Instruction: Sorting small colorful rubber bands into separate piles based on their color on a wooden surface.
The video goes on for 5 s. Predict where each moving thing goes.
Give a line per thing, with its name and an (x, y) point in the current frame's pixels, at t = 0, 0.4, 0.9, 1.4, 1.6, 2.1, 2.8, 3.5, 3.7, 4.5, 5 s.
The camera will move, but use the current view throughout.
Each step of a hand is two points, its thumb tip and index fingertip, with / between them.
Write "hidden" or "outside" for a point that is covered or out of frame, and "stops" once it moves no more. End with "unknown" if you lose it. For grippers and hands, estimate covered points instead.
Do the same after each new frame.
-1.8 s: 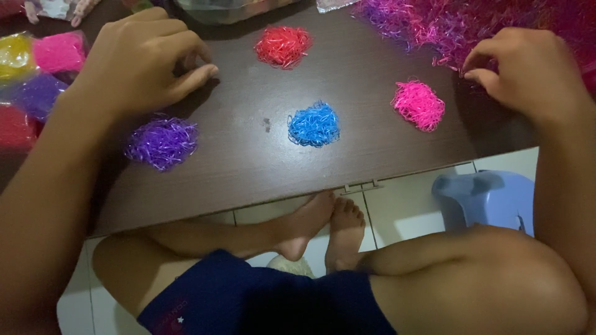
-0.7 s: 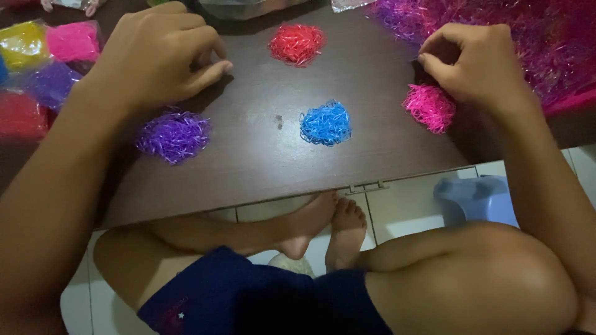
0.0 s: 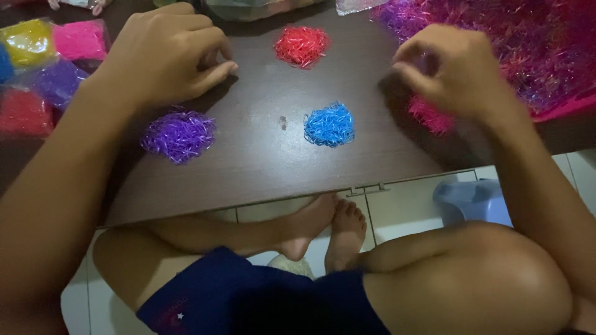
small blue rubber band: (394, 63) (345, 105) hidden hidden hidden hidden hidden hidden hidden hidden hidden
small purple rubber band: hidden hidden hidden hidden hidden (421, 63) (423, 62) (303, 117) (295, 117) (195, 113) hidden
left hand: (229, 61)/(217, 53) (230, 63)/(218, 54) (229, 63)/(220, 54) (230, 60)/(219, 52) (230, 60)/(218, 51) (231, 60)/(220, 53) (231, 61)/(222, 53) (295, 123)/(290, 108) (289, 108)/(278, 110) (192, 109)/(174, 98) (200, 36)/(181, 27)
right hand: (402, 65)/(401, 60) (353, 110)/(349, 102) (318, 146)/(305, 133) (443, 49)/(433, 39) (436, 59)/(434, 45) (434, 66)/(435, 56) (434, 64)/(433, 54) (315, 115)/(316, 112) (306, 116)/(307, 111) (378, 40)/(379, 26) (484, 41)/(461, 32)

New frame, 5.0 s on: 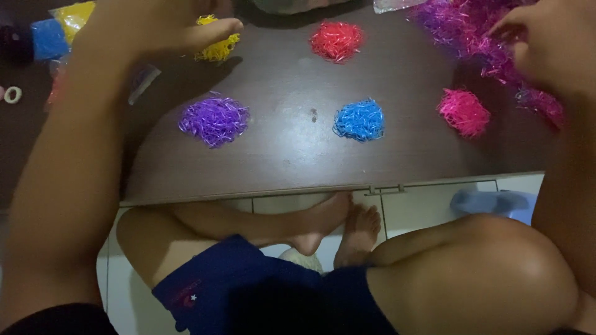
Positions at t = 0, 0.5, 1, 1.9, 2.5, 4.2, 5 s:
left hand: (234, 24)/(217, 14) (234, 14)/(213, 4) (222, 16)/(197, 2) (243, 28)/(226, 17) (246, 27)/(229, 16) (205, 12)/(196, 1) (238, 58)/(225, 17)
right hand: (522, 42)/(498, 32) (545, 70)/(527, 52) (522, 58)/(526, 38) (524, 12)/(542, 9) (527, 5)/outside (334, 63)/(332, 52) (473, 15)/(467, 2)

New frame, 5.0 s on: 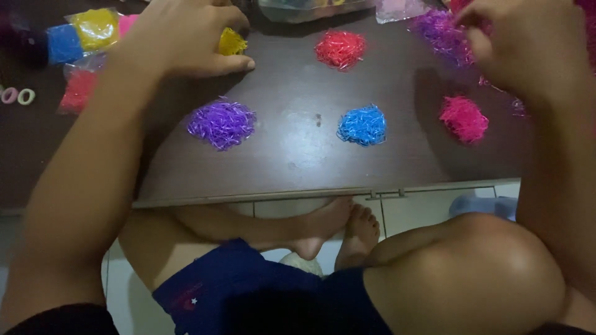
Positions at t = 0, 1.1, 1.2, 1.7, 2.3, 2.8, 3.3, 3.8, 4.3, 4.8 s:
right hand: (473, 29)/(467, 18) (447, 44)/(453, 31) (442, 44)/(452, 31) (426, 48)/(442, 35) (426, 61)/(433, 50) (420, 56)/(434, 46) (468, 41)/(466, 30) (478, 24)/(475, 19) (454, 40)/(471, 30) (469, 42)/(474, 37)

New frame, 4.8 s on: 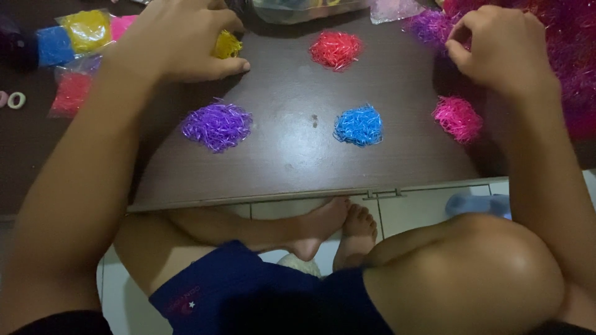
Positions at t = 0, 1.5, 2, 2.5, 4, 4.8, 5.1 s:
left hand: (245, 65)/(233, 24) (243, 65)/(233, 25) (263, 16)/(242, 14) (260, 19)/(237, 9) (287, 62)/(297, 13) (286, 59)/(294, 16) (282, 58)/(290, 17)
right hand: (459, 41)/(464, 37) (468, 41)/(465, 29) (449, 46)/(454, 36) (459, 42)/(457, 30) (429, 44)/(428, 39) (435, 70)/(415, 61) (422, 83)/(413, 68)

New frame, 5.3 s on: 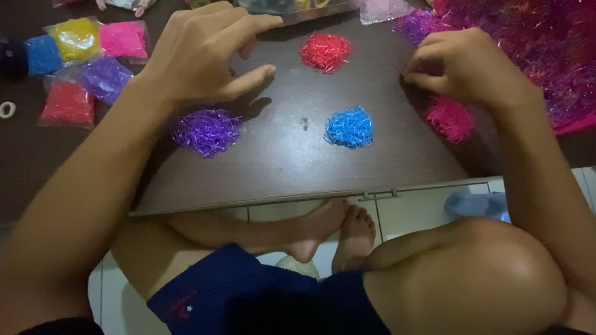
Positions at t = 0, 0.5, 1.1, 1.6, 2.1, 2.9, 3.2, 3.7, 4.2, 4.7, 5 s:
small red rubber band: (401, 73) (393, 68) (382, 62) (372, 68) (350, 59) hidden hidden hidden hidden hidden hidden
left hand: (271, 59)/(278, 18) (268, 57)/(275, 18) (271, 57)/(277, 19) (269, 59)/(276, 21) (269, 53)/(274, 16) (249, 71)/(240, 59) stops
right hand: (416, 81)/(414, 69) (432, 27)/(433, 24) (393, 64)/(394, 54) (391, 70)/(382, 62) (380, 69)/(360, 57) (467, 54)/(466, 46) (446, 52)/(450, 42) (453, 41)/(453, 36) (446, 43)/(451, 39) (444, 55)/(443, 46) (442, 51)/(445, 42)

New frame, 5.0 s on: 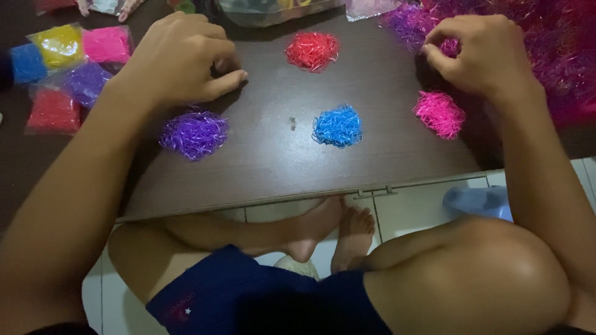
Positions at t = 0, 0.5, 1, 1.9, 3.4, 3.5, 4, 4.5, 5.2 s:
small pink rubber band: (423, 50) (444, 89) hidden hidden hidden hidden hidden hidden hidden
right hand: (433, 45)/(435, 37) (454, 87)/(452, 81) (458, 88)/(423, 76) (461, 43)/(450, 39) (469, 63)/(484, 57) (474, 63)/(485, 54) (487, 42)/(484, 35) (475, 38)/(475, 33) (471, 23)/(472, 19)

